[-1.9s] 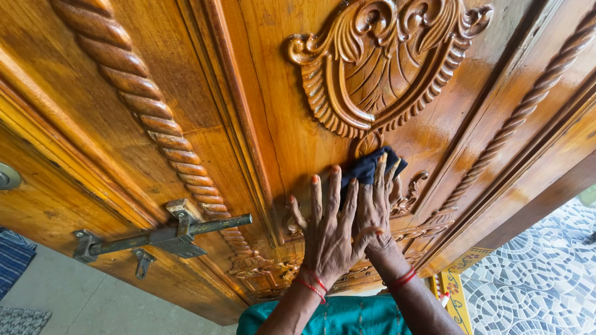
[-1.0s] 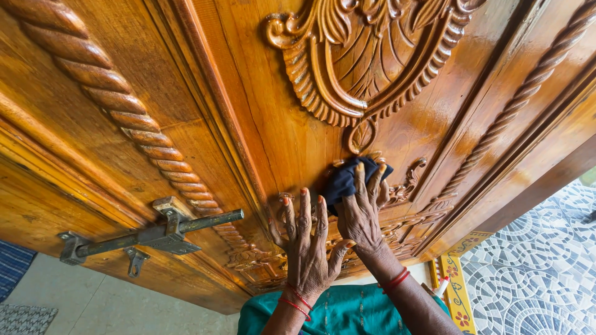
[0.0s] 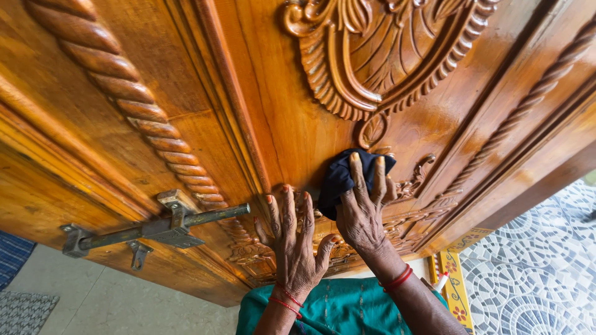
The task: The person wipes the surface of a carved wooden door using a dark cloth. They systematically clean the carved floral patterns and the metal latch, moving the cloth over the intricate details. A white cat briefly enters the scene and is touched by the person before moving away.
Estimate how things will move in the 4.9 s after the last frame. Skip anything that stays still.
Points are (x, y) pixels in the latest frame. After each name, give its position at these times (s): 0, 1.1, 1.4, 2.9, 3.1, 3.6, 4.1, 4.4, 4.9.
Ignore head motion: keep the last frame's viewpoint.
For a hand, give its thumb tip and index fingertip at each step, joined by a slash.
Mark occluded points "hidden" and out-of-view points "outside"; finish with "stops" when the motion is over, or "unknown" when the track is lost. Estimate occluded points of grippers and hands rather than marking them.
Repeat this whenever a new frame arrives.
dark navy cloth: (350, 179) (406, 147) (437, 117) (482, 110) (452, 154) (461, 172) (434, 199) (445, 181) (441, 176)
left hand: (333, 236)/(307, 193) (319, 222)/(286, 188) (314, 222)/(282, 188) (485, 178)/(467, 132) (469, 209)/(442, 167) (480, 211)/(451, 169) (447, 226)/(424, 200) (455, 221)/(427, 188) (450, 219)/(425, 185)
right hand: (343, 198)/(341, 173) (384, 163)/(387, 144) (411, 130)/(428, 109) (463, 128)/(482, 105) (438, 162)/(453, 145) (450, 185)/(452, 177) (425, 205)/(428, 198) (435, 198)/(441, 186) (431, 194)/(435, 185)

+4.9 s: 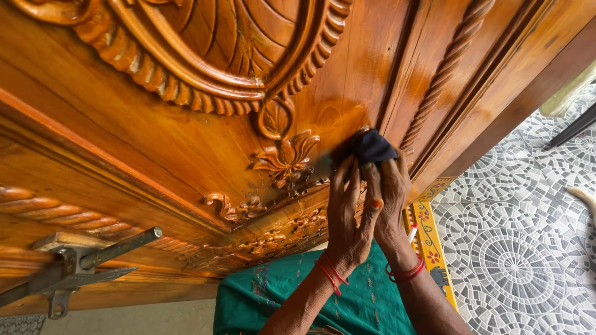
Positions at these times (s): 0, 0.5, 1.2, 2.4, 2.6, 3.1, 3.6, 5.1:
dark navy cloth: (372, 147) (356, 167) (303, 202) (238, 213) (232, 222) (221, 229) (193, 233) (170, 271)
left hand: (379, 203)/(354, 162) (362, 220)/(342, 178) (309, 239)/(288, 207) (232, 266)/(213, 230) (231, 268)/(210, 236) (225, 268)/(206, 240) (193, 280)/(177, 246) (169, 298)/(171, 267)
right hand: (369, 168)/(372, 157) (355, 176)/(358, 172) (309, 204)/(310, 198) (252, 217)/(257, 211) (246, 224)/(250, 220) (227, 235)/(228, 227) (209, 236)/(204, 229) (183, 278)/(174, 263)

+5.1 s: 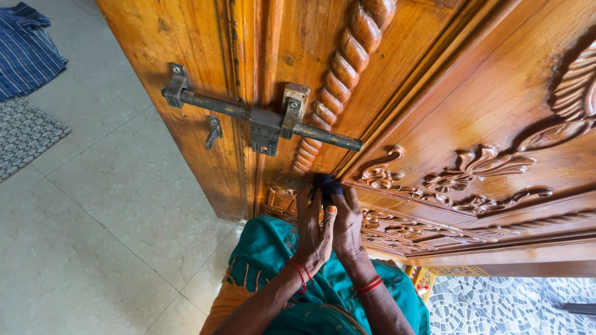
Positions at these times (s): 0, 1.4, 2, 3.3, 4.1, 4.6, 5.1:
dark navy cloth: (327, 186) (300, 127) (316, 146) (312, 174) (329, 198) (367, 187) (382, 183)
left hand: (334, 207)/(321, 184) (306, 197)/(285, 141) (309, 202)/(293, 153) (310, 199)/(304, 174) (341, 217)/(328, 197) (373, 222)/(359, 183) (390, 230)/(371, 184)
right hand: (329, 199)/(330, 183) (304, 157)/(305, 130) (315, 177)/(322, 156) (308, 195)/(309, 173) (325, 219)/(331, 195) (360, 205)/(364, 187) (365, 208)/(378, 187)

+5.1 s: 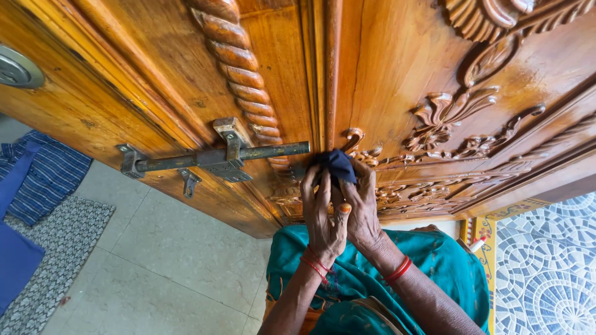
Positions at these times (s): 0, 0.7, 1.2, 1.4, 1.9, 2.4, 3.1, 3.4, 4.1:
dark navy cloth: (336, 166) (360, 159) (385, 147) (386, 156) (409, 161) (423, 168) (473, 160) (436, 171) (443, 163)
left hand: (345, 211)/(324, 170) (372, 196)/(350, 158) (399, 195)/(372, 156) (406, 194)/(378, 159) (426, 196)/(400, 162) (426, 197)/(408, 170) (342, 171)/(306, 134) (337, 165)/(303, 141) (327, 156)/(298, 143)
right hand: (335, 193)/(339, 169) (357, 179)/(366, 160) (378, 175)/(383, 161) (381, 176)/(383, 168) (404, 176)/(412, 162) (420, 178)/(430, 162) (476, 164)/(488, 157) (436, 173)/(448, 166) (449, 163)/(461, 158)

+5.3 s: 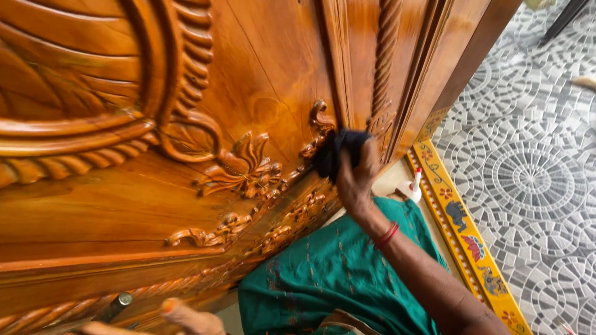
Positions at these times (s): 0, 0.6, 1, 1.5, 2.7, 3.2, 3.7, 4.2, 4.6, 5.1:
dark navy cloth: (341, 153) (371, 120) (365, 143) (377, 126) (385, 118) (397, 100) (398, 99) (379, 120) (384, 118) (354, 140)
left hand: (181, 297)/(111, 311) (367, 173)/(349, 140) (373, 160)/(355, 143) (381, 150)/(364, 134) (371, 143)/(367, 131) (394, 146)/(370, 116) (397, 145)/(373, 116) (383, 149)/(363, 131) (390, 150)/(368, 130) (343, 168)/(333, 151)
right hand: (346, 148)/(347, 140) (376, 122)/(382, 114) (364, 143)/(368, 139) (377, 126)/(383, 123) (387, 115)/(392, 116) (399, 94)/(404, 96) (403, 92)/(405, 90) (380, 118)/(390, 119) (388, 116)/(395, 115) (352, 142)/(356, 136)

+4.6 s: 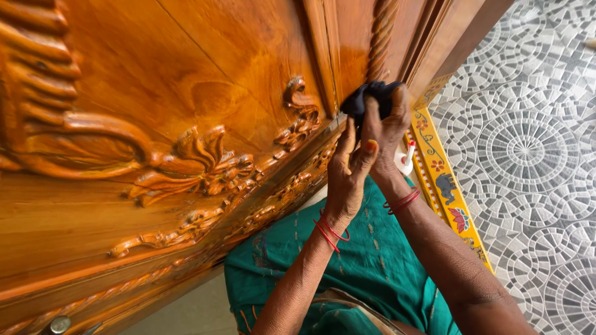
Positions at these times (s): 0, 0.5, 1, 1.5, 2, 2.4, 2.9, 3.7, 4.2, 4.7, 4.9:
dark navy cloth: (370, 100) (334, 128) (349, 122) (346, 120) (317, 130) (307, 135) (306, 133) (300, 135) (293, 139) (276, 162) (262, 180)
left hand: (375, 143)/(350, 115) (322, 162)/(312, 139) (336, 160)/(326, 135) (330, 167)/(319, 137) (309, 178)/(300, 146) (297, 189)/(297, 153) (300, 187)/(297, 154) (282, 198)/(280, 162) (285, 192)/(273, 163) (265, 204)/(259, 175) (257, 207)/(261, 179)
right hand: (374, 97)/(381, 96) (332, 131)/(336, 124) (346, 120)/(350, 123) (342, 122)/(349, 124) (315, 136)/(318, 128) (307, 144)/(313, 142) (306, 138)/(313, 134) (302, 147)/(310, 143) (295, 163)/(298, 156) (281, 170)/(278, 158) (265, 199)/(263, 181)

